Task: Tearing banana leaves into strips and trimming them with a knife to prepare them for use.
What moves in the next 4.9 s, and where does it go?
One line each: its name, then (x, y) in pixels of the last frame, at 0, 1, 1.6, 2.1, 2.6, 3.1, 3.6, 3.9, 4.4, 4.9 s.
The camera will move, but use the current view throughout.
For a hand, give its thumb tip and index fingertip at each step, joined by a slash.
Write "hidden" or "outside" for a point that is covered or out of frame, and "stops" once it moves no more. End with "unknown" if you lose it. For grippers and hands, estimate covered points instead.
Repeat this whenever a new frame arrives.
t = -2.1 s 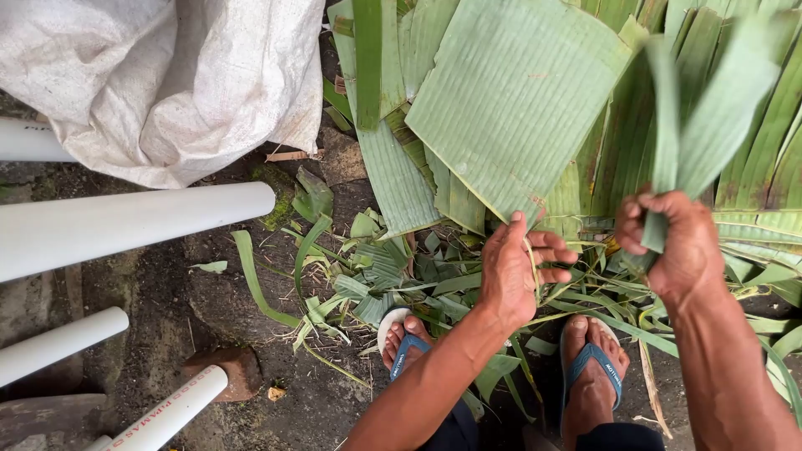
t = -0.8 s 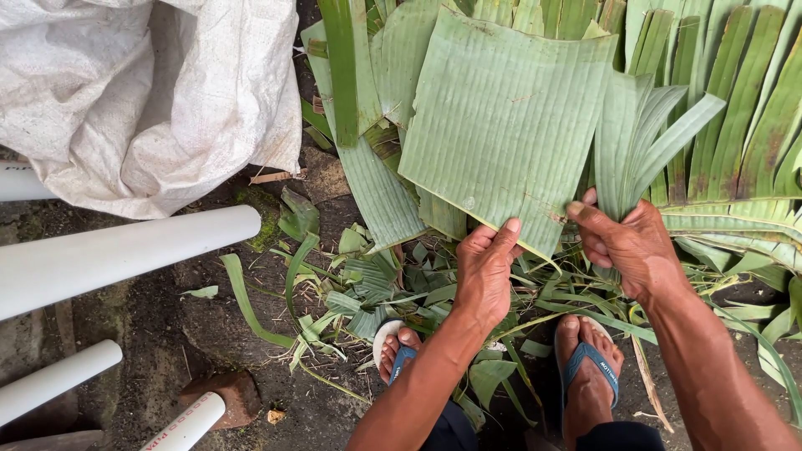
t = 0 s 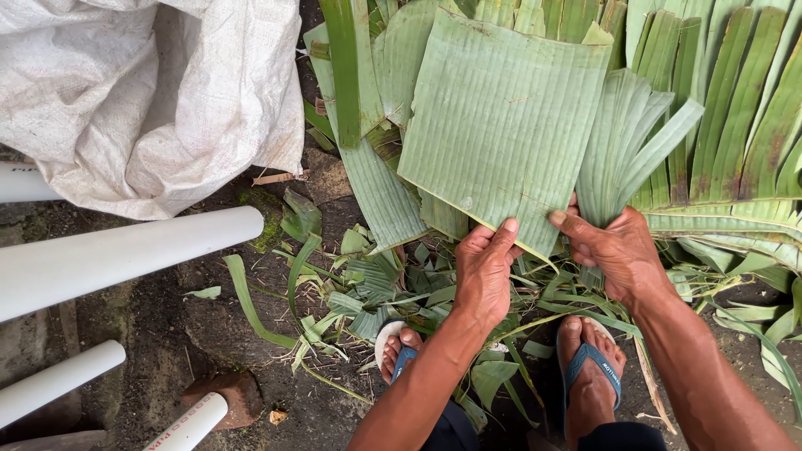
broad banana leaf sheet: (504, 125) (505, 127) (503, 132) (500, 134) (545, 162) (453, 139) (477, 133) (486, 131) (508, 131) (520, 148)
bunch of banana leaf strips: (624, 150) (626, 152) (625, 152) (623, 157) (698, 124) (604, 166) (608, 166) (605, 161) (630, 168) (735, 157)
left hand: (512, 226)/(521, 219) (521, 234)/(523, 224) (522, 225)/(516, 214) (512, 227)/(508, 217) (498, 264)/(499, 252) (481, 238)/(476, 221) (516, 253)/(525, 248) (516, 255)/(521, 235) (526, 248)/(521, 253) (515, 274)/(512, 275)
right hand: (560, 221)/(565, 213) (559, 224)/(570, 218) (549, 221)/(568, 221) (538, 221)/(562, 229) (703, 122)/(697, 136) (567, 233)/(562, 239) (541, 232)/(549, 234) (554, 220)/(559, 229) (563, 210)/(573, 226) (717, 149)/(709, 156)

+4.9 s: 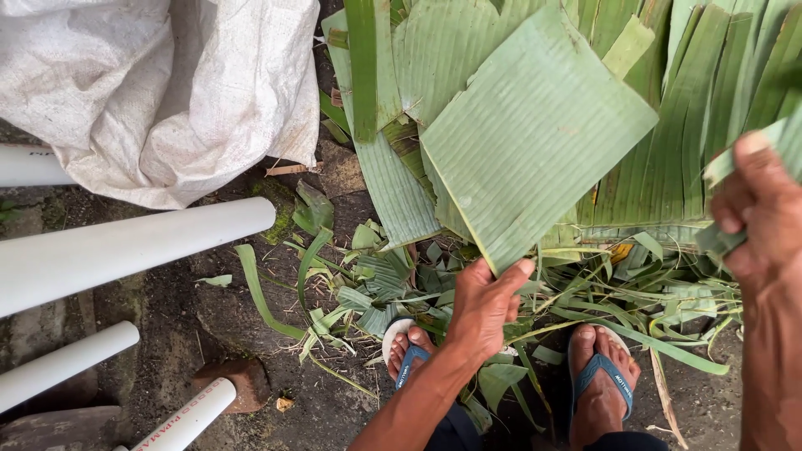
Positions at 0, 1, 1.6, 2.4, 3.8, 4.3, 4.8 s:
broad banana leaf sheet: (536, 138) (529, 129) (525, 132) (534, 135) (573, 132) stops
bunch of banana leaf strips: (771, 150) (695, 175) (642, 148) (660, 140) (707, 89) (759, 54) (609, 101)
thin leaf edge rib: hidden hidden hidden hidden (505, 248) (493, 249) (456, 246)
left hand: (527, 270)/(524, 270) (543, 261)/(541, 251) (568, 265)/(559, 255) (555, 264)/(561, 258) (493, 265)/(500, 261) (484, 279)/(489, 287) (430, 264)/(437, 272)
right hand: (752, 141)/(741, 148) (656, 189)/(630, 212) (578, 212)/(583, 221) (604, 197)/(598, 214) (649, 145)/(660, 159) (740, 107)/(716, 134) (565, 103)/(553, 129)

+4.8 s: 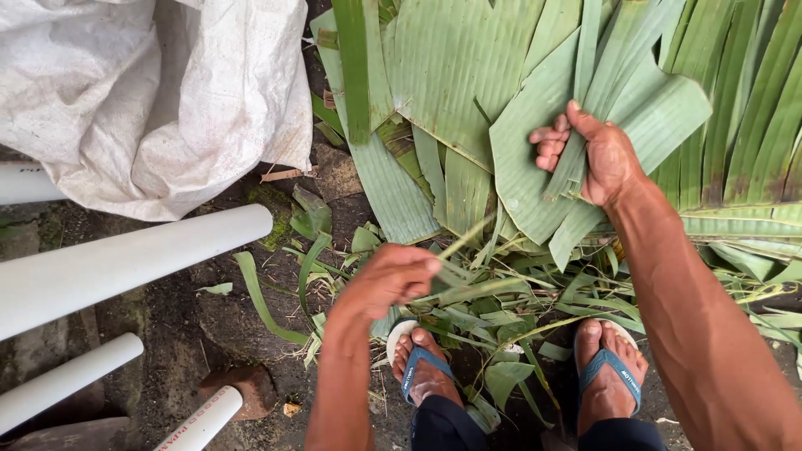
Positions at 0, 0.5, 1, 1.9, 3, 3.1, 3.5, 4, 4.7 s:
broad banana leaf sheet: (570, 138) (570, 138) (570, 138) (578, 109) hidden hidden hidden outside outside
bunch of banana leaf strips: (620, 94) (633, 86) (779, 98) (668, 134) outside outside outside outside outside
thin leaf edge rib: (461, 244) (283, 336) (307, 337) stops
left hand: (435, 264)/(442, 271) (245, 348)/(253, 347) (468, 192)/(466, 188) (502, 168)/(494, 177) outside outside outside (416, 449)/(399, 411) (416, 431)/(401, 400)
right hand: (573, 96)/(561, 124) (585, 92)/(572, 115) (713, 142)/(711, 168) (607, 196)/(609, 235) outside outside outside outside/(625, 447) outside

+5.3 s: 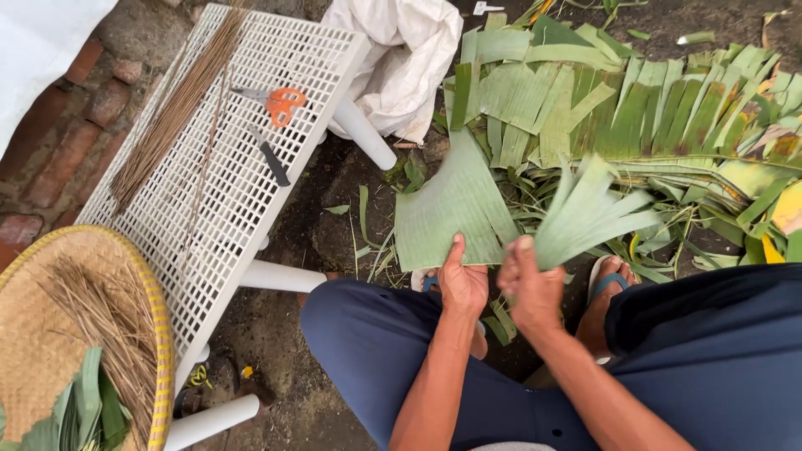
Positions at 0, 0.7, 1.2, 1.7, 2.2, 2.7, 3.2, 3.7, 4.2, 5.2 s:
broad banana leaf sheet: (451, 213) (489, 202) (481, 203) (472, 226) (465, 186) stops
bunch of banana leaf strips: (579, 219) (603, 214) (583, 206) (759, 139) (576, 212) (572, 192) (560, 197) (578, 196) (571, 191) (569, 190)
left hand: (457, 235)/(452, 227) (484, 237)/(477, 223) (486, 235)/(480, 219) (477, 236)/(465, 214) (511, 238)/(514, 233) (524, 254)/(520, 247) (522, 252)/(518, 247) (532, 253)/(528, 249) (525, 253)/(523, 253) (523, 250)/(521, 251)
right hand: (525, 239)/(509, 248) (561, 230)/(561, 238) (550, 250)/(559, 244) (799, 206)/outside (549, 237)/(556, 237) (547, 240)/(556, 242) (536, 252)/(547, 250) (544, 244)/(550, 237) (544, 241)/(548, 235) (535, 242)/(542, 230)

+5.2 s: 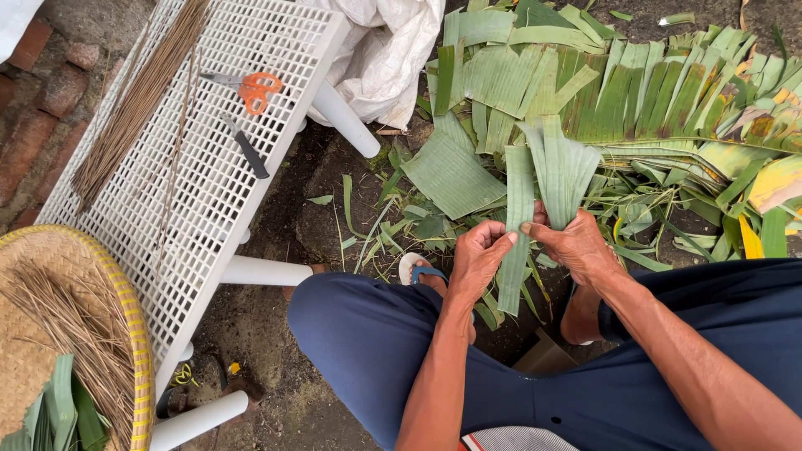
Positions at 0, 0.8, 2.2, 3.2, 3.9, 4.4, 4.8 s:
bunch of banana leaf strips: (559, 173) (559, 179) (557, 180) (554, 170) (536, 189) (510, 220) (522, 234)
left hand: (514, 237)/(512, 237) (516, 239)/(511, 239) (517, 240)/(510, 238) (507, 239)/(505, 236) (491, 222)/(490, 223) (479, 215)/(479, 217) (485, 207)/(486, 207)
right hand: (526, 228)/(533, 216) (523, 230)/(532, 220) (518, 228)/(532, 223) (526, 227)/(534, 217) (530, 215)/(519, 239) (502, 258)/(501, 265) (518, 244)/(518, 262)

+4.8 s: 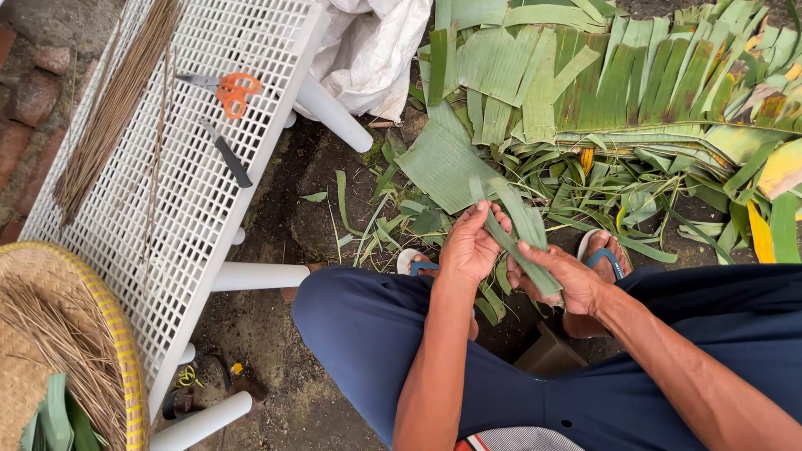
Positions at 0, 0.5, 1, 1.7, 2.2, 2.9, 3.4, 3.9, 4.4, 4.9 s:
broad banana leaf sheet: (444, 167) (444, 167) (439, 172) (459, 194) (481, 146) (467, 180) (464, 175) (464, 175) (466, 171) (377, 187)
bunch of banana leaf strips: (523, 232) (551, 186) (656, 71) (610, 102) (590, 157) (568, 155) (571, 145) (567, 145) (570, 143) (620, 106)
left hand: (484, 203)/(485, 203) (535, 152)/(532, 149) (444, 213)/(452, 220) (428, 202)/(431, 197) (430, 191)/(417, 155) (471, 220)/(449, 199) (486, 221)/(457, 200) (488, 223)/(459, 202) (490, 217)/(456, 196) (437, 226)/(411, 203)
right hand: (519, 244)/(519, 263) (542, 214)/(543, 225) (649, 115)/(628, 131) (586, 143)/(578, 158) (563, 187)/(560, 195) (531, 210)/(543, 210) (530, 212)/(536, 205) (533, 212)/(535, 198) (533, 211)/(543, 199) (573, 167)/(576, 166)

